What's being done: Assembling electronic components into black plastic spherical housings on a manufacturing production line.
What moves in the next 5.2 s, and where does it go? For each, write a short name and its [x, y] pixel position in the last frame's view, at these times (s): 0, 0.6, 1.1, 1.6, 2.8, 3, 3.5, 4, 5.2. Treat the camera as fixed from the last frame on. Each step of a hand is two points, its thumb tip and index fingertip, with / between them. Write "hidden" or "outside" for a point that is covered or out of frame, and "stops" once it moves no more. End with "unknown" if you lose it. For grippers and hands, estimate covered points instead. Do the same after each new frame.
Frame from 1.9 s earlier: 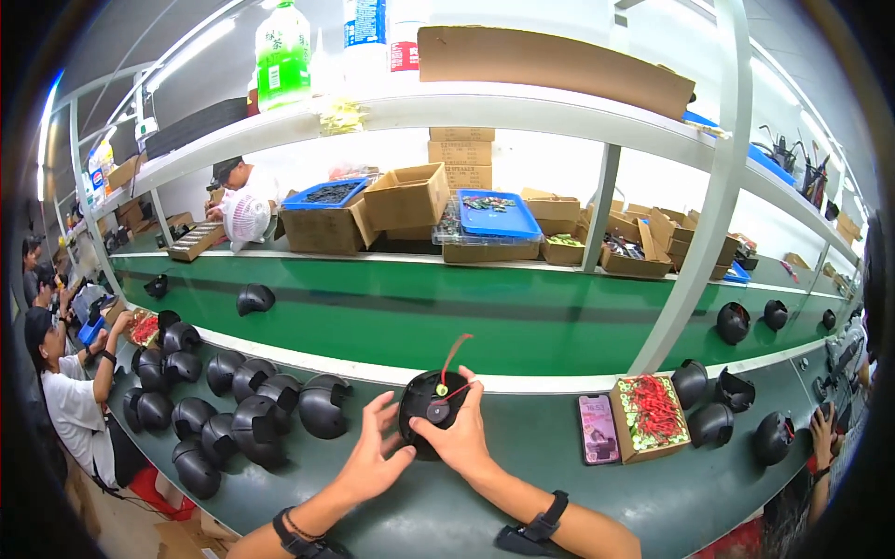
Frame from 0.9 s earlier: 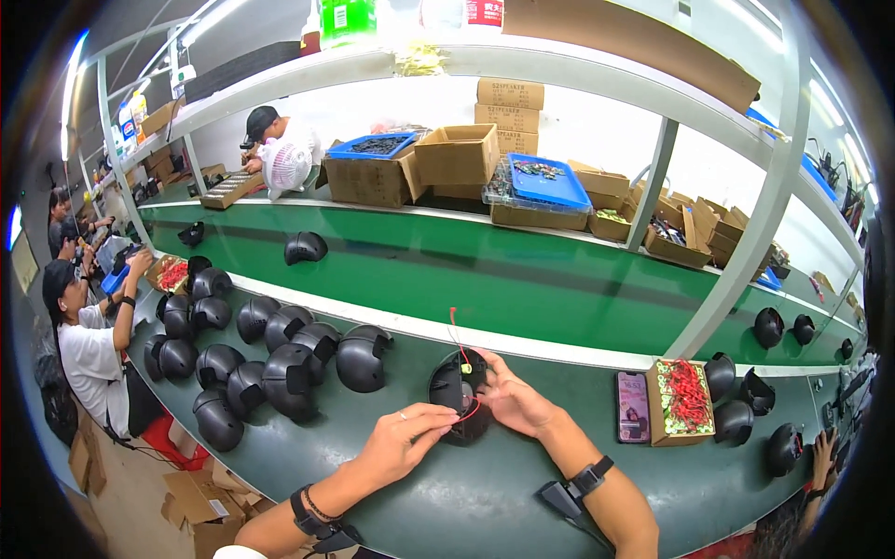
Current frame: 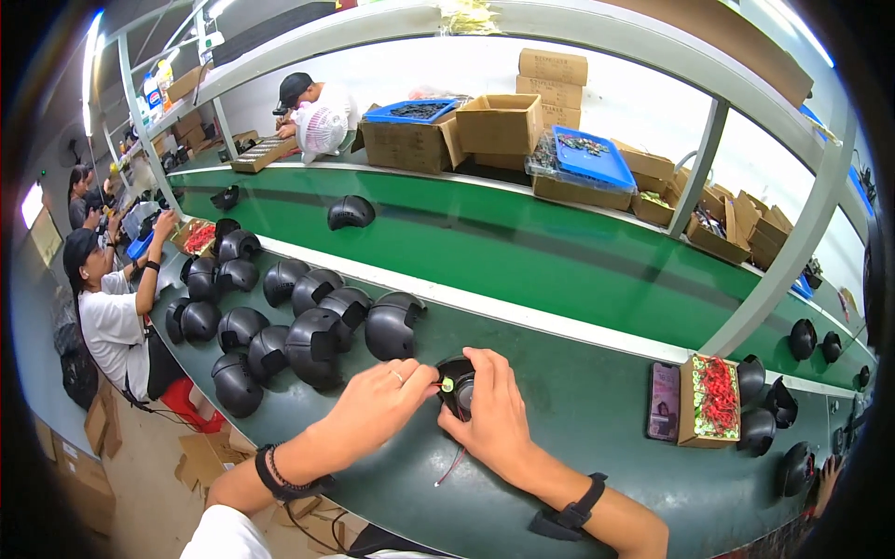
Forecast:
black housing half with motor and red wires: [459, 390] [450, 390] [462, 380] [479, 377] [450, 338] [441, 335] [406, 331] [435, 371] [448, 409]
black plastic half-shell cover: [350, 212] [350, 212] [350, 212] [350, 212] [350, 212] [350, 212] [350, 212] [350, 212] [481, 357]
left hand: [430, 396]/[427, 383] [436, 410]/[437, 399] [438, 399]/[441, 388] [442, 405]/[448, 371] [443, 356]/[423, 303] [440, 356]/[403, 309] [384, 344]/[360, 313] [397, 351]/[423, 348] [462, 377]/[456, 363]
right hand: [447, 411]/[468, 349] [448, 407]/[469, 348] [456, 400]/[490, 330] [460, 381]/[500, 334] [478, 371]/[477, 369] [464, 365]/[463, 369] [431, 394]/[440, 390] [434, 469]/[421, 434] [517, 459]/[549, 377]

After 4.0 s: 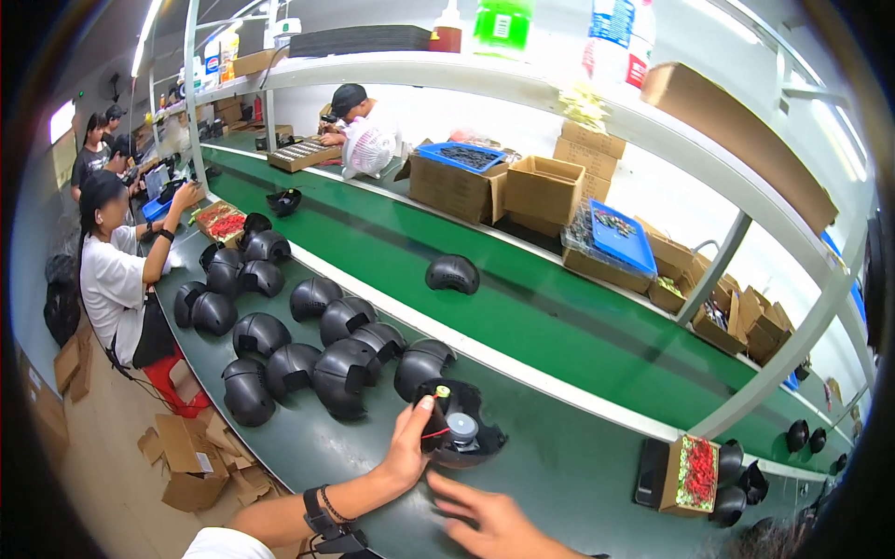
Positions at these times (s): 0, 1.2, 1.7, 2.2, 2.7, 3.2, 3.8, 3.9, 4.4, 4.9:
black housing half with motor and red wires: [457, 423] [474, 449] [500, 468] [500, 466] [507, 460] [507, 453] [530, 467] [525, 477] [522, 469] [529, 460]
black plastic half-shell cover: [452, 274] [548, 454] [538, 472] [535, 474] [538, 471] [545, 462] [566, 472] [561, 479] [553, 472] [570, 466]
left hand: [425, 399]/[447, 400] [483, 433]/[474, 418] [502, 457]/[516, 441] [498, 455]/[515, 440] [498, 434]/[518, 441] [468, 416]/[497, 424] [471, 536]/[523, 424] [479, 536]/[530, 430] [490, 528]/[532, 445] [493, 532]/[506, 409]
right hand: [452, 514]/[443, 481] [523, 511]/[561, 443] [486, 532]/[537, 453] [486, 532]/[535, 454] [484, 531]/[538, 451] [472, 510]/[554, 447] [509, 520]/[552, 434] [507, 524]/[543, 437] [492, 522]/[543, 439] [546, 506]/[559, 423]

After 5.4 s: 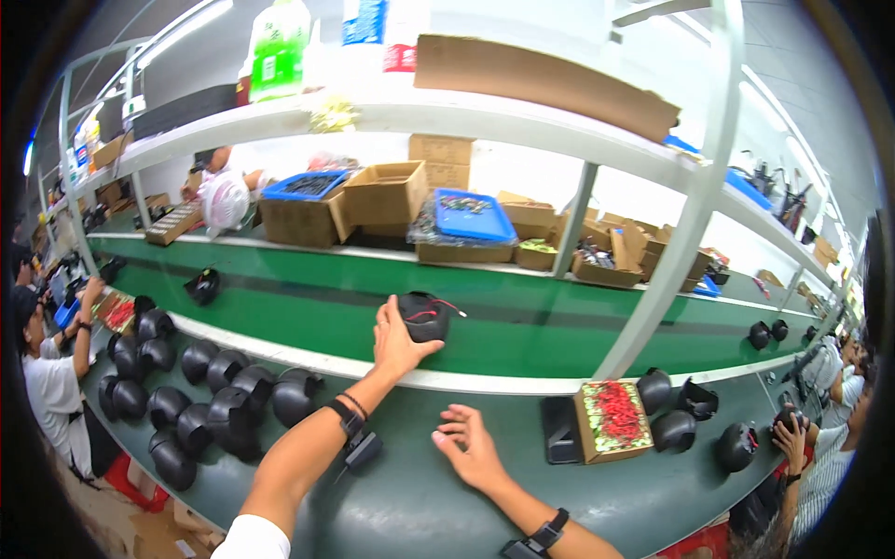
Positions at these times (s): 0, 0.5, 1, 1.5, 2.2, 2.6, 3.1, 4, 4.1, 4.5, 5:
black housing half with motor and red wires: [417, 319] [457, 310] stops
black plastic half-shell cover: [435, 320] [470, 316] stops
left hand: [439, 347]/[388, 297] [425, 349]/[408, 330] [430, 417]/[428, 425] [433, 423]/[432, 428] [465, 434]/[464, 427] [453, 423]/[458, 416] [414, 418]/[439, 394] stops
right hand: [434, 435]/[453, 406] [441, 416]/[445, 412] [428, 432]/[435, 444] [426, 437]/[434, 446] [454, 445]/[454, 441] [458, 440]/[458, 444] [420, 433]/[431, 440] stops

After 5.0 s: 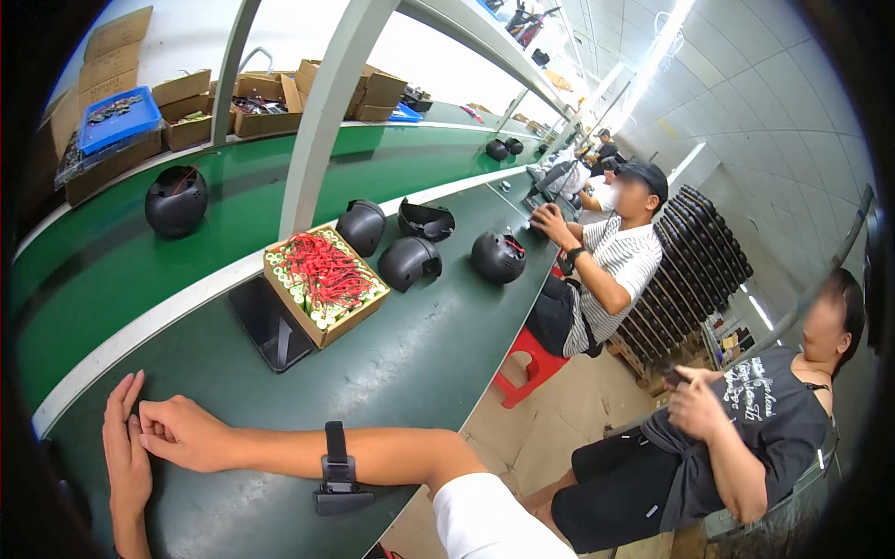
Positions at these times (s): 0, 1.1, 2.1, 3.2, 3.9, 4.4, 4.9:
left hand: [127, 418]/[126, 376] [139, 422]/[133, 381] [146, 426]/[146, 403] stops

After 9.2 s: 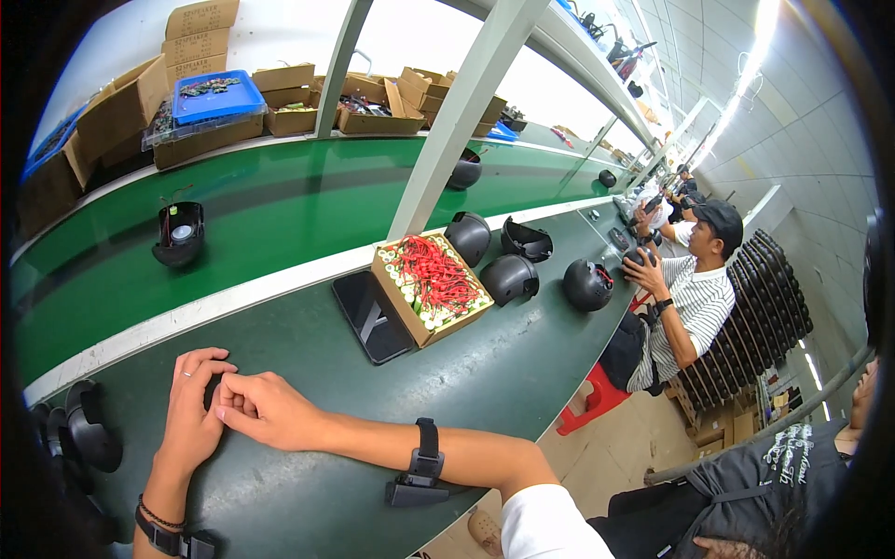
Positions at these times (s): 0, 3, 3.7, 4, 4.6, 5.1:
black housing half with motor and red wires: [179, 235] [254, 209] [270, 348] [229, 399] [249, 420] [253, 451]
right hand: [220, 409]/[233, 410] [222, 398]/[215, 389] [247, 380]/[285, 279] [231, 435]/[233, 335] [242, 444]/[252, 356] [275, 466]/[258, 380]

